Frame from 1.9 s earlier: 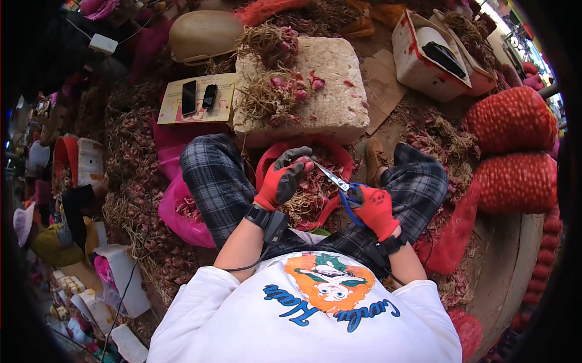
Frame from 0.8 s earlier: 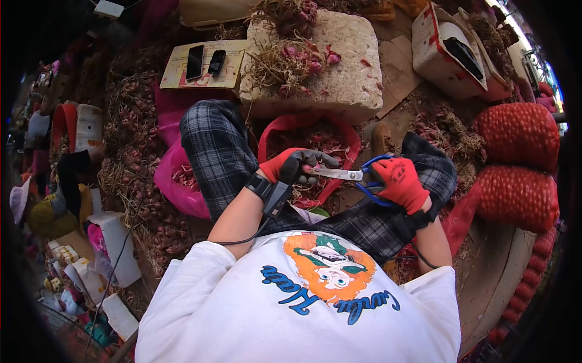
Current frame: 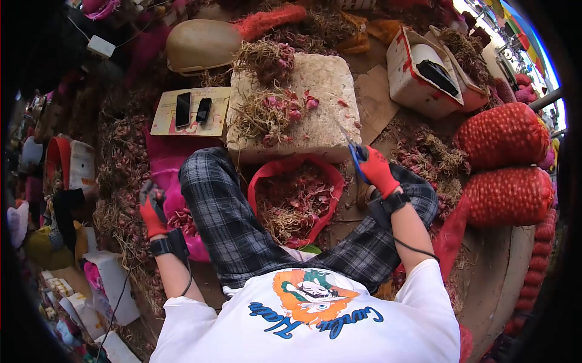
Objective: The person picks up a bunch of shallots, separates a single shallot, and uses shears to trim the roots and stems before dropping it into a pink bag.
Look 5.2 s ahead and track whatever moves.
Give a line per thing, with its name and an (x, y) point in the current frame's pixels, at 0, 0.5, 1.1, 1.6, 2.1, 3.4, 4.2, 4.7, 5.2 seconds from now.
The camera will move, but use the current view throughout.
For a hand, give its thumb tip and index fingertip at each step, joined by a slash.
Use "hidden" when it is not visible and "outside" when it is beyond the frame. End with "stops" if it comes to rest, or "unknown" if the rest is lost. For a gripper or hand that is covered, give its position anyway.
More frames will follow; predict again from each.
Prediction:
blue-handled shears: (353, 148) (373, 112) (306, 82) (352, 125) (327, 127) (335, 177) (328, 191) (334, 181) (345, 212)
red shallot with loose skin: (312, 103) (312, 103) (329, 124) (342, 140) (313, 150) (317, 190) (306, 207) (308, 197) (299, 192)
left hand: (152, 191)/(150, 182) (179, 213)/(171, 203) (296, 178)/(303, 177) (296, 165)/(300, 164) (297, 141)/(311, 147) (310, 193)/(311, 171) (298, 193)/(313, 206) (304, 201)/(309, 198) (294, 198)/(293, 188)
right hand: (354, 157)/(358, 149) (365, 119)/(361, 119) (307, 94)/(313, 87) (345, 134)/(346, 136) (323, 141)/(321, 141) (326, 199)/(320, 191) (317, 217)/(318, 193) (323, 203)/(322, 194) (354, 232)/(360, 212)

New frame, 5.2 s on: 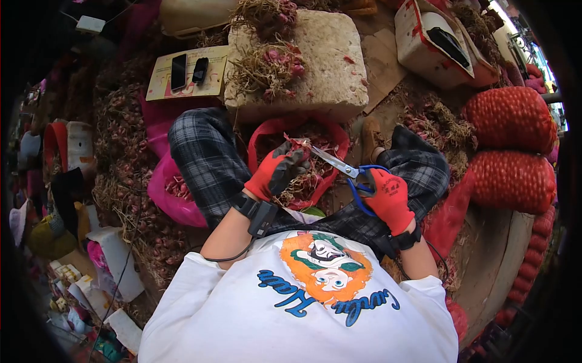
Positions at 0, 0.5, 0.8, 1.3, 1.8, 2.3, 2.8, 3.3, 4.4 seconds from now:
blue-handled shears: (352, 172) (354, 173) (360, 182) (354, 194) (349, 194) (340, 190) (327, 187) (382, 145) (331, 135)
red shallot with loose skin: (302, 149) (304, 154) (309, 170) (305, 183) (303, 177) (294, 161) (286, 157) hidden (309, 167)
left hand: (296, 155)/(296, 145) (295, 153)/(308, 144) (308, 165)/(313, 167) (309, 178)/(312, 176) (308, 173)/(313, 175) (289, 145)/(306, 160) (275, 139)/(288, 155) (287, 147)/(303, 165) (302, 151)/(313, 163)
right hand: (361, 194)/(368, 173) (365, 192)/(370, 174) (380, 195)/(381, 179) (365, 205)/(362, 195) (354, 205)/(352, 203) (348, 201)/(349, 193) (332, 199)/(335, 189) (374, 160)/(374, 152) (322, 161)/(319, 152)

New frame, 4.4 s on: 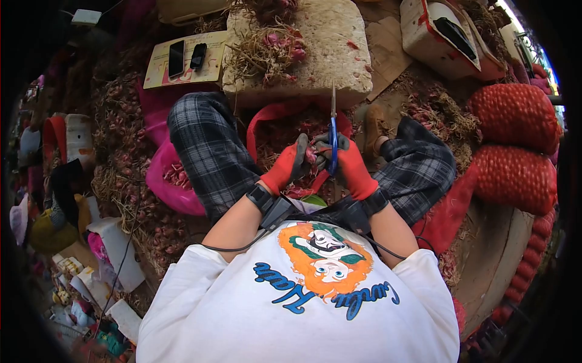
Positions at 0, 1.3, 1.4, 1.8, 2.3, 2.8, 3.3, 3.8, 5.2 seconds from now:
blue-handled shears: (333, 122) (312, 133) (311, 134) (340, 129) (337, 175) (337, 174) (332, 171) (335, 170) (319, 122)
red shallot with loose skin: (310, 155) hidden hidden (296, 142) (290, 136) (292, 138) (290, 136) (289, 134) (308, 141)
left hand: (303, 138)/(314, 151) (306, 142)/(321, 151) (307, 148)/(319, 158) (275, 129)/(298, 127) (273, 126)/(295, 121) (280, 128)/(298, 124) (273, 125)/(294, 122) (273, 124)/(289, 119) (290, 131)/(307, 128)
right hand: (323, 148)/(321, 139) (310, 160)/(313, 139) (315, 154)/(318, 136) (337, 146)/(343, 134) (340, 191)/(345, 178) (342, 190)/(345, 179) (333, 188)/(339, 175) (339, 187)/(343, 173) (316, 143)/(315, 133)

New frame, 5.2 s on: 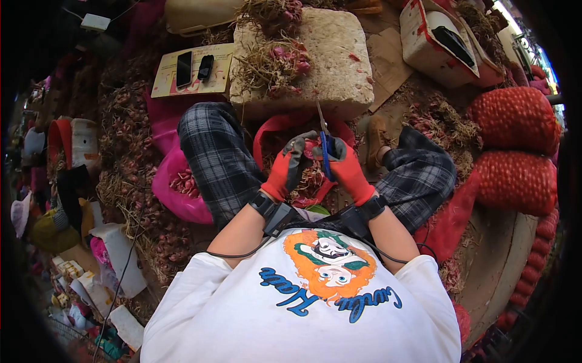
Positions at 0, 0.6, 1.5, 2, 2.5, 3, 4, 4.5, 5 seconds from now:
blue-handled shears: (324, 132) (338, 129) (344, 121) (341, 158) (344, 169) (341, 176) (354, 176) stops
red shallot with loose skin: (313, 150) (320, 158) (314, 154) (302, 132) (308, 141) (311, 149) (307, 145) (309, 144) (313, 150)
left hand: (296, 141)/(312, 137) (303, 154)/(317, 153) (300, 149)/(315, 150) (293, 142)/(296, 129) (298, 153)/(306, 139) (305, 152)/(310, 143) (304, 154)/(308, 138) (304, 154)/(309, 137) (310, 158)/(316, 142)
right hand: (321, 152)/(319, 143) (332, 149)/(329, 142) (332, 148)/(330, 136) (338, 176)/(348, 159) (345, 188)/(356, 175) (342, 187)/(346, 184) (356, 191)/(361, 183) (355, 197)/(363, 183) (359, 200)/(368, 184)

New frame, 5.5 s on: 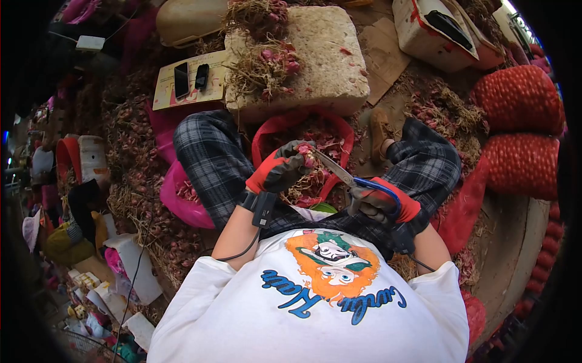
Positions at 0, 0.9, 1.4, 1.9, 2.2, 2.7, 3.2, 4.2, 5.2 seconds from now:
blue-handled shears: (352, 181) (346, 160) (343, 170) (331, 130) (333, 124) (339, 157) (339, 167) (340, 139) (338, 133)
red shallot with loose skin: (306, 153) (303, 145) (300, 144) (313, 147) (310, 152) (299, 141) (299, 142) (306, 149) (314, 154)
left hand: (295, 157)/(306, 143) (298, 150)/(300, 138) (298, 151)/(299, 136) (305, 163)/(310, 151) (305, 147)/(310, 135) (299, 149)/(295, 128) (301, 153)/(297, 130) (304, 157)/(307, 140) (312, 159)/(314, 145)
right hand: (357, 195)/(358, 208) (345, 179)/(353, 162) (351, 192)/(362, 170) (325, 150)/(317, 143) (319, 153)/(317, 138) (343, 177)/(351, 160) (346, 187)/(351, 174) (333, 165)/(334, 154) (330, 151)/(325, 144)

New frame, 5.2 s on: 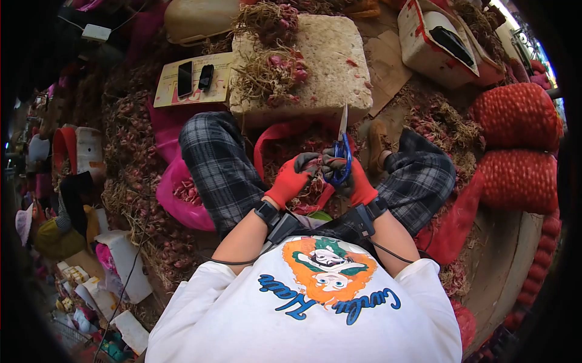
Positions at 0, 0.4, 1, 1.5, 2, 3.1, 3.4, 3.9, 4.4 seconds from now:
blue-handled shears: (342, 143) (317, 152) (341, 147) (333, 168) (337, 172) (340, 167) (340, 168) (348, 171) (354, 174)
red shallot with loose skin: (317, 162) (307, 169) (306, 150) (297, 148) (301, 148) (301, 140) (304, 145) (303, 151) (309, 156)
left hand: (315, 168)/(317, 154) (301, 153)/(315, 163) (294, 145)/(310, 145) (287, 143)/(298, 144) (292, 148)/(301, 142) (294, 142)/(299, 133) (295, 142)/(307, 143) (290, 141)/(306, 153) (300, 145)/(313, 160)
right hand: (333, 161)/(329, 153) (316, 170)/(316, 157) (335, 160)/(338, 150) (334, 188)/(346, 172) (342, 194)/(350, 177) (338, 183)/(346, 172) (338, 185)/(348, 175) (349, 188)/(360, 173) (361, 189)/(368, 173)

